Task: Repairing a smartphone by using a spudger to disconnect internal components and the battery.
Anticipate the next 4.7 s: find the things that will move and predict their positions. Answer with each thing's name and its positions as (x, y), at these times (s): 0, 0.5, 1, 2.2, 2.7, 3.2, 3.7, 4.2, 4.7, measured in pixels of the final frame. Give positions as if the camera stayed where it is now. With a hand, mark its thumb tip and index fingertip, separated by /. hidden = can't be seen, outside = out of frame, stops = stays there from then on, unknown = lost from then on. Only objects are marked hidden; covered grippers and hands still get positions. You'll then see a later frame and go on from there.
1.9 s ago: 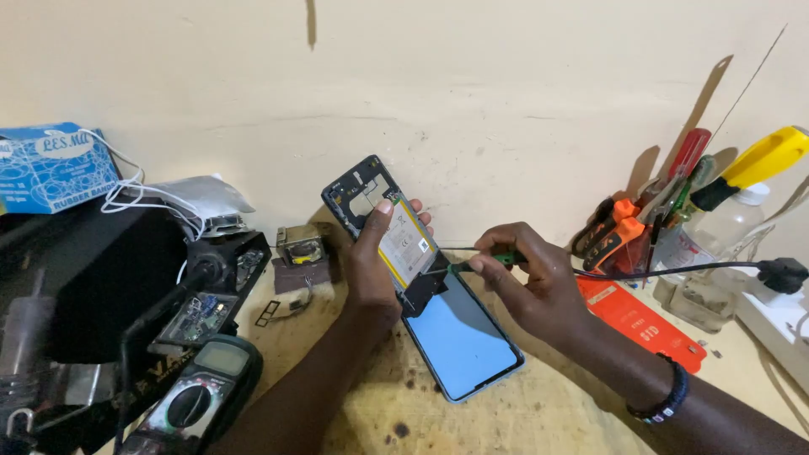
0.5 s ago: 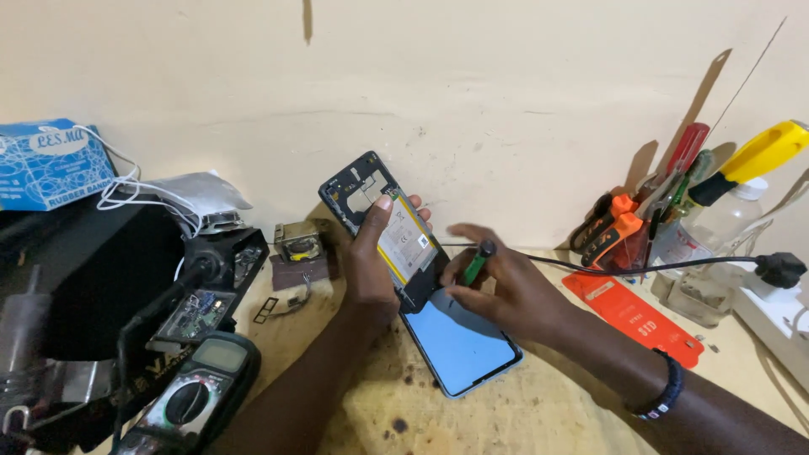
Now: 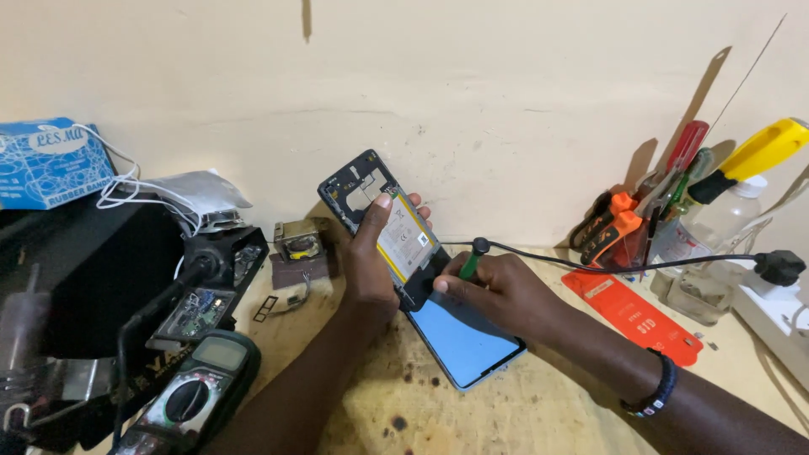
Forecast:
small green precision screwdriver: (469, 267) (473, 261) (475, 269) (489, 283) (493, 284) (503, 274) (545, 229) (522, 222) (482, 243)
left hand: (392, 200)/(410, 192) (391, 200)/(410, 193) (393, 198)/(404, 188) (397, 201)/(415, 192) (398, 201)/(418, 192) (398, 203)/(417, 194) (385, 194)/(422, 186) (377, 199)/(419, 189) (376, 203)/(416, 194)
right hand: (440, 282)/(440, 290) (443, 275)/(440, 283) (450, 287)/(445, 277) (459, 291)/(455, 283) (460, 289)/(457, 287) (457, 285)/(453, 281) (501, 195)/(490, 238) (502, 206)/(516, 195) (463, 255)/(496, 206)

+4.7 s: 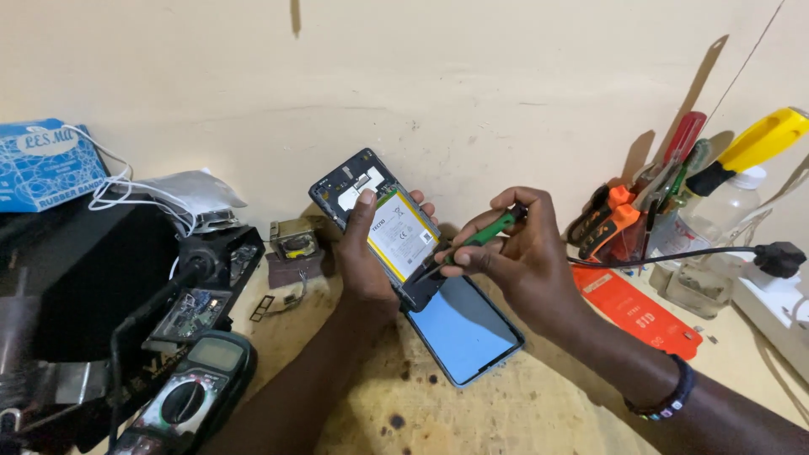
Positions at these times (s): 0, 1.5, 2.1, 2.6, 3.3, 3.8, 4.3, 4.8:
small green precision screwdriver: (478, 239) (468, 262) (469, 271) (463, 269) (466, 254) (458, 248) (459, 247) (460, 239)
left hand: (370, 200)/(412, 191) (374, 197)/(396, 193) (377, 196)/(394, 194) (374, 196)/(389, 195) (368, 193)/(388, 189) (362, 195)/(379, 197) (371, 195)/(386, 193) (367, 190)/(385, 187)
right hand: (459, 252)/(492, 202) (449, 278)/(484, 247) (451, 261)/(451, 254) (457, 275)/(441, 247) (467, 240)/(455, 232) (454, 233)/(451, 233) (458, 234)/(453, 226) (455, 238)/(458, 217)

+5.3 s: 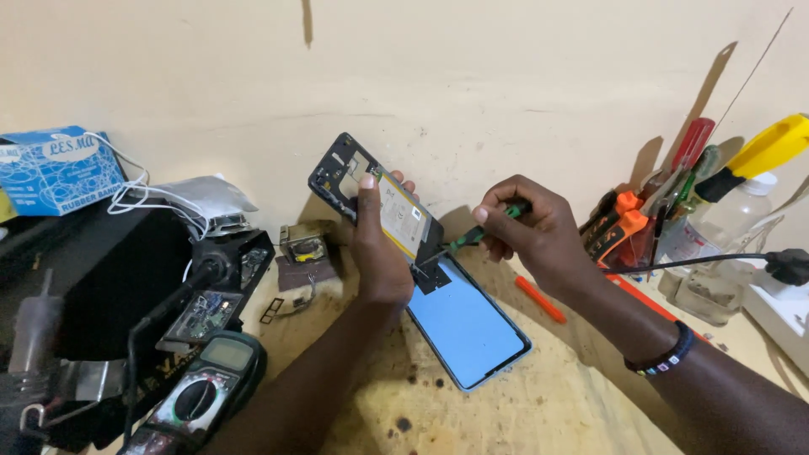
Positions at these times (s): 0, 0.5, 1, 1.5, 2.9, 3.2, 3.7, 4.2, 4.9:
opened smartphone with exposed battery: (378, 206) (393, 208) (390, 219) (392, 217) (388, 212) (377, 211) (378, 212) (378, 212) (367, 206)
small green precision screwdriver: (477, 234) (485, 230) (482, 236) (505, 228) (485, 237) (491, 228) (483, 239) (479, 250) (467, 254)
left hand: (374, 180)/(394, 171) (389, 186)/(401, 174) (384, 194)/(406, 188) (385, 195)/(407, 186) (384, 191)/(404, 179) (366, 186)/(394, 174) (358, 185)/(391, 173) (357, 188)/(391, 175) (346, 182)/(380, 169)
right hand: (476, 214)/(480, 213) (482, 220)/(485, 206) (476, 230)/(480, 215) (497, 229)/(481, 226) (485, 234)/(467, 235) (528, 187)/(505, 191) (511, 209)/(492, 208) (509, 218)/(488, 217) (474, 232)/(467, 231)

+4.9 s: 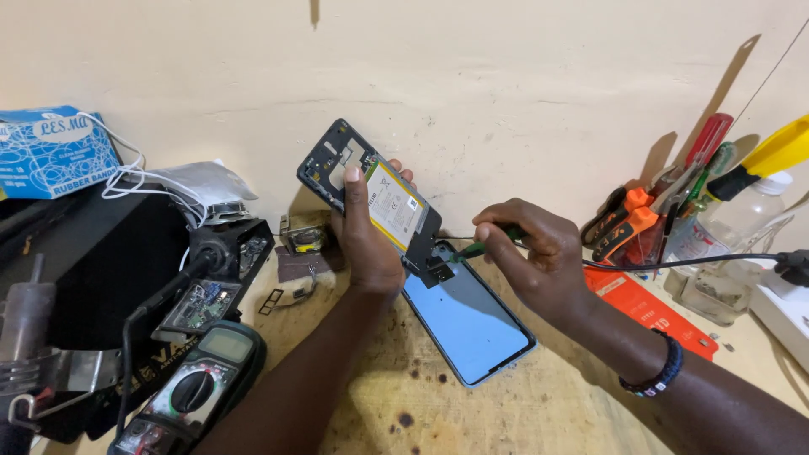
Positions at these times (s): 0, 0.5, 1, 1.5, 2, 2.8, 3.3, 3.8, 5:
left hand: (353, 171)/(387, 158) (354, 170)/(385, 158) (355, 171)/(380, 160) (353, 171)/(375, 158) (355, 170)/(373, 158) (352, 171)/(375, 159) (352, 171)/(379, 158) (353, 172)/(376, 159) (364, 166)/(404, 155)
right hand: (485, 225)/(478, 224) (474, 234)/(459, 233) (476, 240)/(460, 228) (480, 242)/(465, 214) (475, 239)/(475, 218) (477, 229)/(476, 213) (476, 224)/(476, 221) (478, 237)/(480, 218) (485, 234)/(480, 192)

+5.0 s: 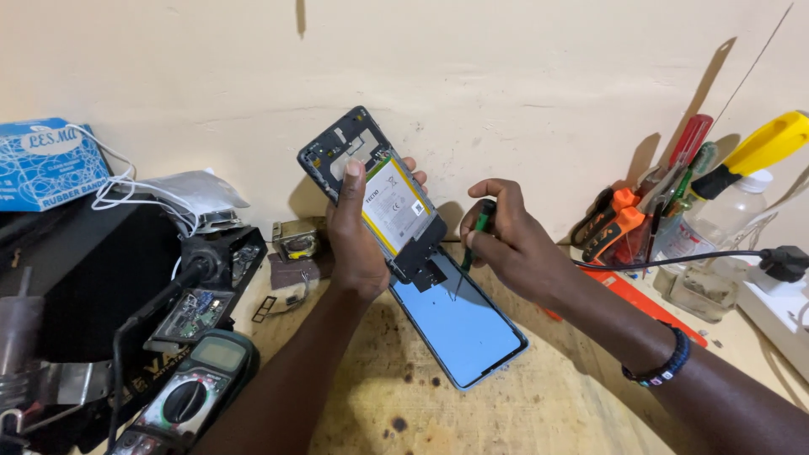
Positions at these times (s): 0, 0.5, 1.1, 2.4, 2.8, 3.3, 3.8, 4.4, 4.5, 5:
opened smartphone with exposed battery: (374, 193) (405, 208) (410, 217) (421, 220) (373, 186) (368, 191) (366, 197) (358, 193) stops
small green precision screwdriver: (474, 240) (481, 218) (463, 220) (471, 221) (495, 211) (498, 209) (490, 223) (465, 239) stops
left hand: (355, 171)/(394, 160) (401, 169)/(459, 177) (405, 172)/(461, 189) (412, 184)/(451, 192) (370, 163)/(408, 147) (362, 168)/(394, 149) (355, 169)/(391, 152) (351, 169)/(380, 156) stops
right hand: (476, 236)/(471, 195) (474, 211)/(465, 195) (462, 230)/(441, 221) (458, 257)/(457, 243) (478, 233)/(500, 163) (482, 217)/(522, 167) (468, 232)/(508, 190) (468, 232)/(457, 221) (467, 233)/(452, 209) (473, 224)/(460, 203)

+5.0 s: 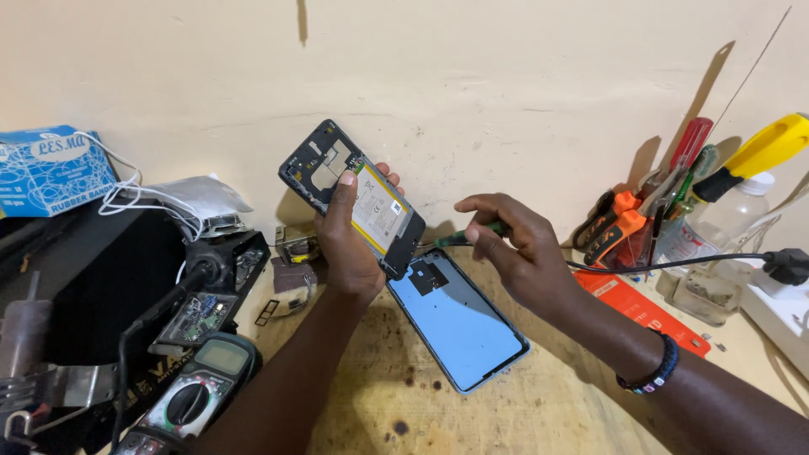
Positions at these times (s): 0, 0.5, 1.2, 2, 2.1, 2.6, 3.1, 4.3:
opened smartphone with exposed battery: (356, 198) (355, 198) (356, 199) (379, 203) (402, 216) (426, 250) (423, 253) (383, 206)
small green precision screwdriver: (464, 236) (467, 231) (471, 227) (488, 225) (491, 221) (507, 214) (517, 212) (487, 237)
left hand: (353, 175)/(378, 162) (348, 174)/(377, 161) (347, 173)/(378, 161) (366, 166)/(409, 160) (406, 178)/(448, 188) (448, 207)/(470, 237) (444, 210)/(467, 241) (368, 176)/(420, 165)
right hand: (470, 227)/(458, 207) (471, 241)/(464, 205) (474, 236)/(477, 209) (488, 235)/(491, 185) (493, 234)/(495, 182) (503, 230)/(509, 181) (519, 220)/(532, 171) (487, 238)/(503, 206)

